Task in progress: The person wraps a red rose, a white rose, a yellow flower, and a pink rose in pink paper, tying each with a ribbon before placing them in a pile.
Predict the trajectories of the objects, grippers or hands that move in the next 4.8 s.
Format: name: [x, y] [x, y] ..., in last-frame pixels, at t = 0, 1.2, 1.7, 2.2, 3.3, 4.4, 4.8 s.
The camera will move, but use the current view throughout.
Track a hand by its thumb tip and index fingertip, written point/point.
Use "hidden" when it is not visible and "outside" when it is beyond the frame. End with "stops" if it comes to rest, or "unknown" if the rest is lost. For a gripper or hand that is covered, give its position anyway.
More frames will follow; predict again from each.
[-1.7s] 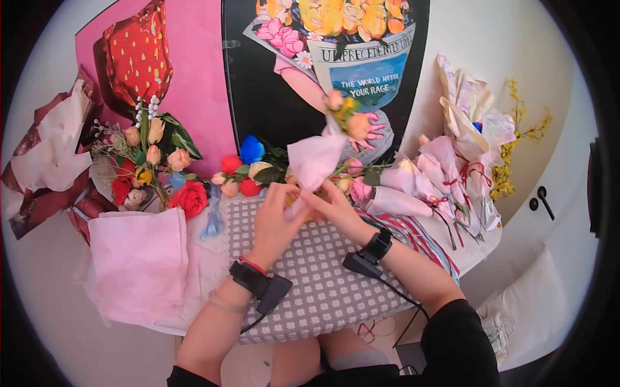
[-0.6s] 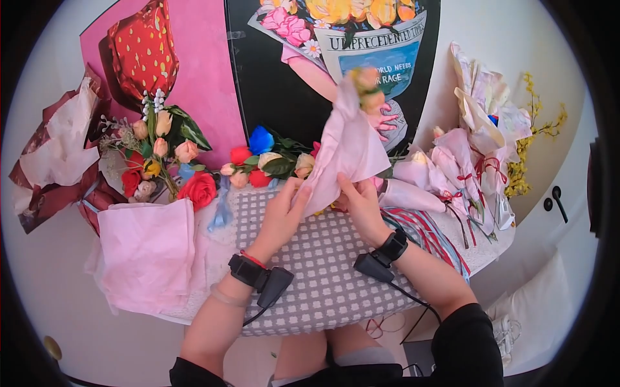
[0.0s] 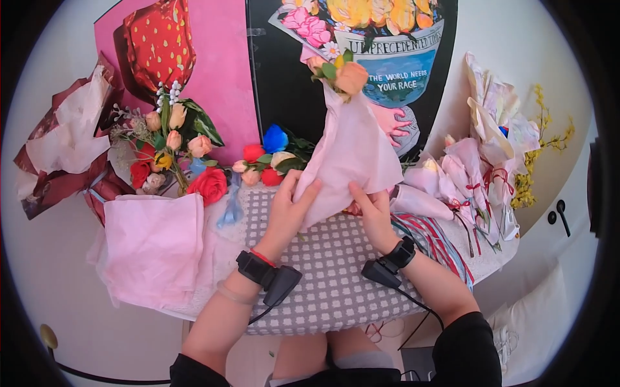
pink wrapping paper sheet: [351, 160] [351, 149] [355, 166] [361, 140] [355, 239] [355, 196] [205, 252]
bunch of peach and yellow flowers: [339, 77] [301, 78] [308, 132] [302, 85] [326, 50] [316, 133] [313, 159]
left hand: [321, 186]/[313, 181] [293, 171]/[296, 166] [307, 182]/[301, 175] [305, 179]/[300, 171] [318, 267]/[336, 255] [291, 170]/[295, 158] [145, 218]/[143, 205]
right hand: [354, 183]/[348, 183] [387, 170]/[385, 156] [387, 167]/[388, 149] [338, 212]/[340, 205] [406, 121]/[404, 125] [405, 164]/[395, 159] [280, 204]/[279, 203]

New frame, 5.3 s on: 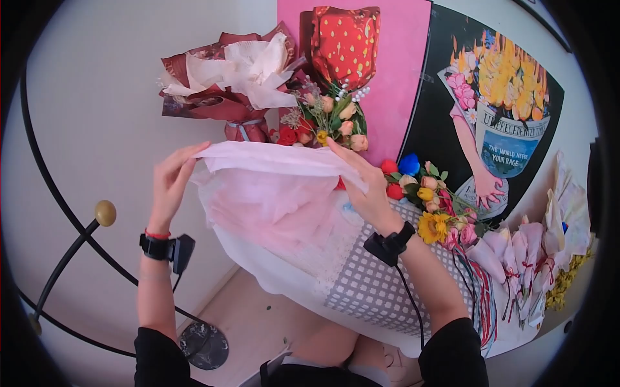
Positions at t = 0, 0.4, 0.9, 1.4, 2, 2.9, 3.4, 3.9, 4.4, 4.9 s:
pink wrapping paper sheet: [276, 160] [257, 145] [271, 195] [280, 193] [291, 193] [281, 196] stops
pink wrapping paper with clear film: [486, 259] [486, 259] [486, 259] [486, 259] [486, 259] [486, 259] [486, 259] [489, 252] [539, 208] [454, 185]
dark brown ribbon: [507, 280] [507, 280] [507, 280] [507, 280] [507, 280] [507, 280] [512, 271] [518, 260] [525, 248] [452, 223]
left hand: [200, 162]/[205, 141] [190, 157]/[184, 131] [222, 214]/[238, 199] [261, 201]/[263, 174] [292, 232]/[288, 194] [433, 207]/[422, 229] [425, 199]/[423, 218] [425, 202]/[421, 220] [425, 203]/[422, 220] [426, 215]/[427, 213]
right hand: [343, 167]/[337, 138] [329, 159]/[321, 124] [320, 221]/[299, 205] [308, 233]/[303, 218] [418, 221]/[408, 222] [418, 241]/[417, 257] [503, 223]/[498, 231] [502, 274]/[505, 263] [538, 232]/[528, 229] [465, 207]/[444, 204]

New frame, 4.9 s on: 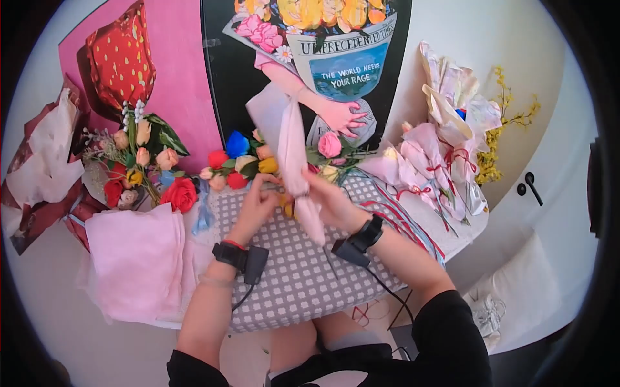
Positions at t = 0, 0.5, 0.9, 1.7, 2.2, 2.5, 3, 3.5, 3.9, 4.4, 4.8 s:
pink wrapping paper with clear film: [288, 145] [270, 173] [285, 164] [292, 161] [295, 156] [297, 156] [300, 151] [311, 154] [312, 150] [308, 153] [286, 158]
dark brown ribbon: [301, 196] [304, 239] [314, 230] [287, 211] [285, 217] [298, 212] [284, 205] [295, 211] [298, 212] [294, 211] [279, 213]
yellow sunflower: [287, 203] [303, 179] [307, 161] [306, 171] stops
left hand: [276, 193]/[277, 189] [293, 181]/[291, 167] [289, 166]/[291, 158] [284, 216]/[291, 205] [273, 218]/[294, 214] [284, 209]/[293, 204] [282, 201]/[287, 201] [236, 206]/[229, 209] [212, 228]/[198, 227] [211, 210]/[205, 207] [204, 202]/[195, 196]
right hand: [310, 168]/[282, 178] [304, 207]/[276, 211] [315, 197]/[289, 202] [294, 193]/[287, 196] [297, 193]/[284, 188] [298, 189]/[295, 189] [295, 194]/[298, 211] [303, 180]/[301, 193] [301, 183]/[298, 194] [294, 186]/[293, 196] [275, 188]/[278, 202]

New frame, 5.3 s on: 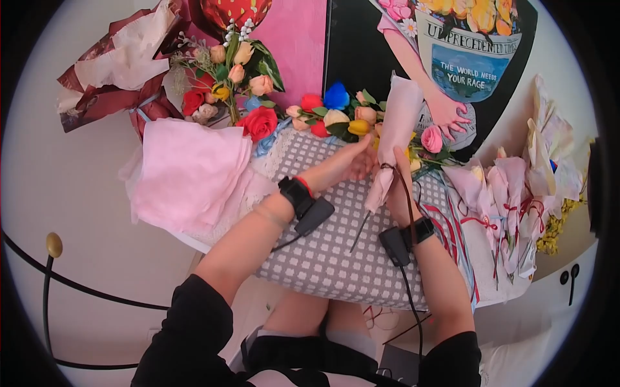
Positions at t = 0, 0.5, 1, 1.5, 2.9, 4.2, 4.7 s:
pink wrapping paper with clear film: [397, 128] [397, 126] [375, 113] [378, 112] [368, 97] [372, 103] [372, 92]
dark brown ribbon: [389, 168] [376, 176] [369, 149] [372, 154] [410, 137] [426, 238] hidden
left hand: [365, 136]/[377, 159] [376, 160]/[379, 164] [368, 157]/[373, 162] [372, 158]/[378, 157] [351, 127]/[353, 148] [355, 132]/[361, 144] [347, 127]/[361, 138]
right hand: [399, 146]/[377, 149] [380, 151]/[374, 159] [388, 151]/[382, 161] [388, 154]/[380, 169] [472, 141]/[466, 143] [461, 172]/[463, 169] [377, 147]/[364, 169]

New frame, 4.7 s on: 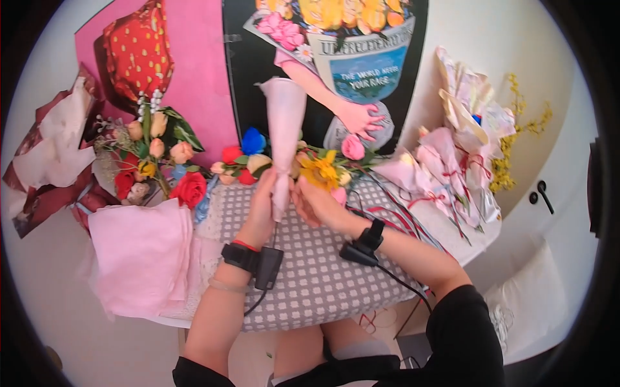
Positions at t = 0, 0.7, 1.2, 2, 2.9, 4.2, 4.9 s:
pink wrapping paper with clear film: [284, 128] [315, 139] [280, 156] [281, 144] [288, 142] [277, 142] [253, 130]
blue rose: hidden hidden hidden [250, 106] [283, 98] [282, 80] [371, 76]
left hand: [271, 168]/[287, 174] [290, 177]/[298, 178] [296, 183]/[296, 167] [293, 179]/[284, 166] [301, 181]/[298, 166] [278, 168]/[275, 150] [258, 161]/[253, 146]
right hand: [304, 177]/[299, 200] [305, 200]/[305, 202] [324, 184]/[322, 191] [337, 165]/[333, 170] [310, 191]/[311, 182] [327, 146]/[318, 143] [374, 112]/[373, 111]

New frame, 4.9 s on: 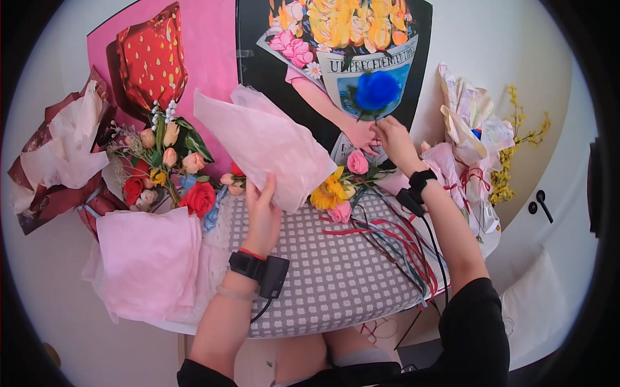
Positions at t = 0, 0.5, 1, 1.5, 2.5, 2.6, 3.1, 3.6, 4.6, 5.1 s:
pink wrapping paper with clear film: [266, 145] [292, 153] [345, 161] [306, 180] [137, 256] [140, 255] [147, 252] stops
blue rose: [376, 94] hidden hidden hidden [325, 153] stops
left hand: [271, 175]/[265, 159] [275, 180]/[276, 166] [302, 184]/[306, 174] [259, 216]/[259, 205] [141, 304]/[125, 297] [148, 303]/[133, 296] [159, 288]/[151, 275] [259, 198]/[262, 211] [287, 180]/[294, 201] [290, 183]/[298, 201]
right hand: [378, 128]/[378, 128] [352, 138]/[351, 130] [362, 163]/[348, 159] [349, 179]/[333, 174] [245, 239]/[236, 235] [250, 241]/[240, 236] [263, 238]/[257, 242] [305, 192]/[298, 216] [301, 194]/[300, 210] [302, 194]/[300, 210]

